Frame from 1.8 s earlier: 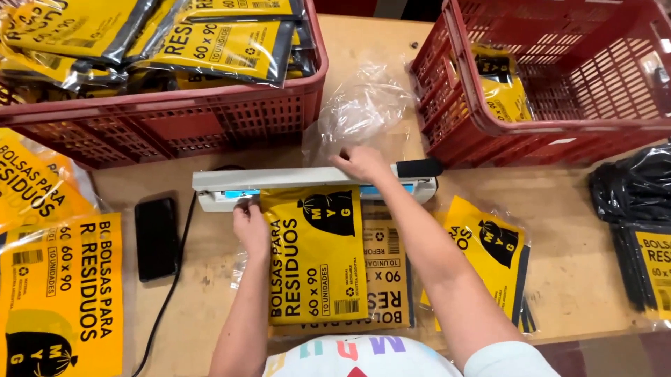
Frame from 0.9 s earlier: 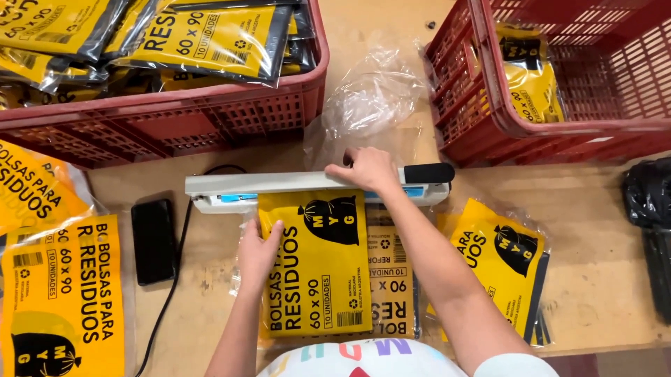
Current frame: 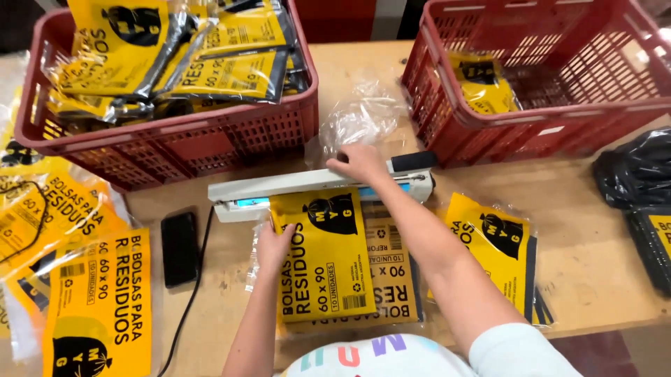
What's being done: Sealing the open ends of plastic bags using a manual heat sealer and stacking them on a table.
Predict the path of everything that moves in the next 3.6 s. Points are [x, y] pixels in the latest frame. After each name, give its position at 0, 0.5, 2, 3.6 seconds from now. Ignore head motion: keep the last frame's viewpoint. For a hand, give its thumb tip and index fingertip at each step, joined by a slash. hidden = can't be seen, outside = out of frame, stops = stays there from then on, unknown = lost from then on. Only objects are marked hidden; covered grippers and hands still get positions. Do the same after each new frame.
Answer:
white manual heat sealer: [320, 185] [335, 177] stops
yellow 60x90 trash bag packet: [322, 252] [330, 262] [462, 257] outside
stack of yellow trash bag packets: [491, 257] [491, 257] [462, 279] outside
left hand: [299, 226]/[287, 226] [301, 248]/[292, 233] [475, 295]/[441, 268] [431, 268]/[431, 258]
right hand: [325, 162]/[339, 163] [367, 258]/[380, 226] [489, 266]/[503, 262] outside

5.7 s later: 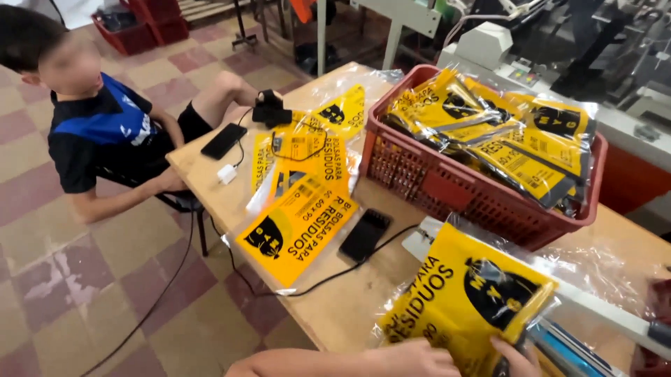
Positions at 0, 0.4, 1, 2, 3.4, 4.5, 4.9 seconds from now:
white manual heat sealer: [571, 309] [571, 309] [571, 309] [571, 309] [513, 289] [518, 305] [517, 305]
yellow 60x90 trash bag packet: [467, 304] [470, 350] outside [442, 376] [456, 352] [477, 350] [478, 351]
left hand: [446, 366]/[444, 371] [425, 339]/[418, 314] [429, 310]/[429, 311] [431, 297]/[432, 304] [441, 272]/[439, 273] [467, 310]/[453, 312] [467, 315]/[454, 317]

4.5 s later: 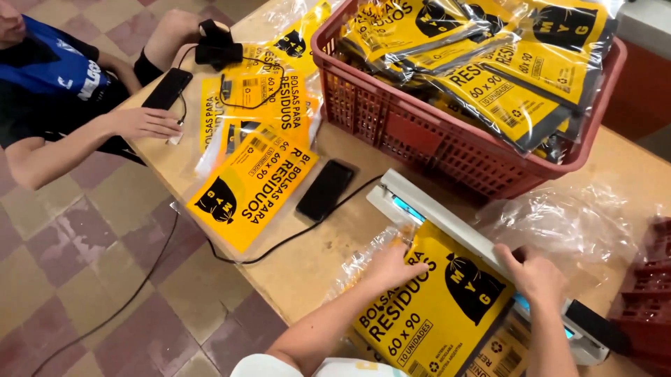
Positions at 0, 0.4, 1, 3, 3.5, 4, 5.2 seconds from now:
white manual heat sealer: [488, 257] [487, 256] [494, 252] [498, 249] stops
yellow 60x90 trash bag packet: [438, 306] [440, 304] [452, 292] outside stops
yellow 60x90 trash bag packet: [550, 47] [550, 47] [550, 47] [545, 35] [526, 118] [411, 302] [428, 306]
left hand: [428, 267]/[415, 269] [428, 272]/[416, 274] [428, 271]/[421, 274] [513, 78]/[517, 76] [466, 143]/[492, 148] [364, 326]/[374, 304] [409, 219]/[399, 218]
right hand: [497, 242]/[512, 267] [500, 240]/[513, 269] [512, 240]/[522, 251] unknown

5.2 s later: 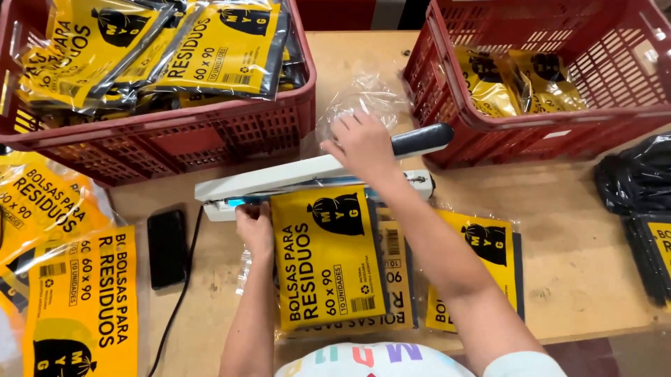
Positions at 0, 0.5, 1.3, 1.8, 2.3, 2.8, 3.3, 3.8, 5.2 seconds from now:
yellow 60x90 trash bag packet: [327, 254] [330, 258] [328, 256] [327, 258] [329, 264] [331, 279] [431, 271] [483, 273] [484, 281]
yellow 60x90 trash bag packet: [225, 47] [225, 47] [225, 47] [225, 47] [225, 47] [225, 47] [225, 47] [230, 42] [326, 263]
left hand: [266, 204]/[258, 210] [273, 216]/[262, 217] [294, 235]/[282, 236] [303, 242]/[286, 241] [302, 268]/[293, 250] [274, 231]/[277, 228] [272, 157]/[272, 159] [220, 82]/[228, 75] [269, 215]/[266, 213]
right hand: [323, 138]/[341, 140] [322, 169]/[344, 173] [326, 171]/[348, 172] [321, 170]/[344, 168] [367, 220]/[386, 198] [372, 257]/[374, 249] [475, 256]/[481, 248] [470, 249]/[475, 240] [372, 196]/[373, 194]

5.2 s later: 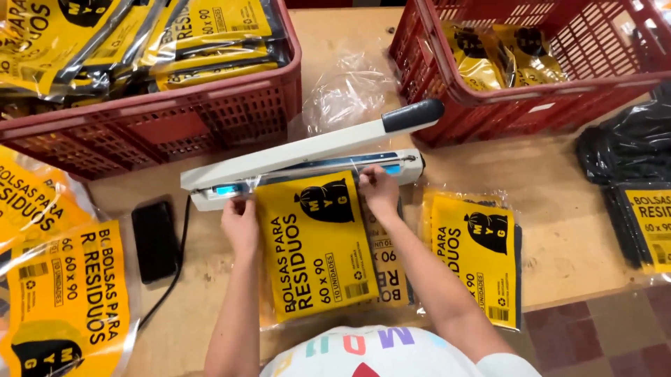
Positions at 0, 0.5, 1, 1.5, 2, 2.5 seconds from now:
left hand: [256, 200]/[253, 199] [255, 194]/[247, 199] [260, 201]/[245, 202] [283, 218]/[275, 228] [291, 225]/[275, 225] [287, 236]/[280, 233]
right hand: [360, 175]/[361, 173] [308, 127]/[320, 127] [304, 150]/[329, 154] [303, 150]/[327, 156] [309, 137]/[330, 156] [344, 181]/[346, 170]

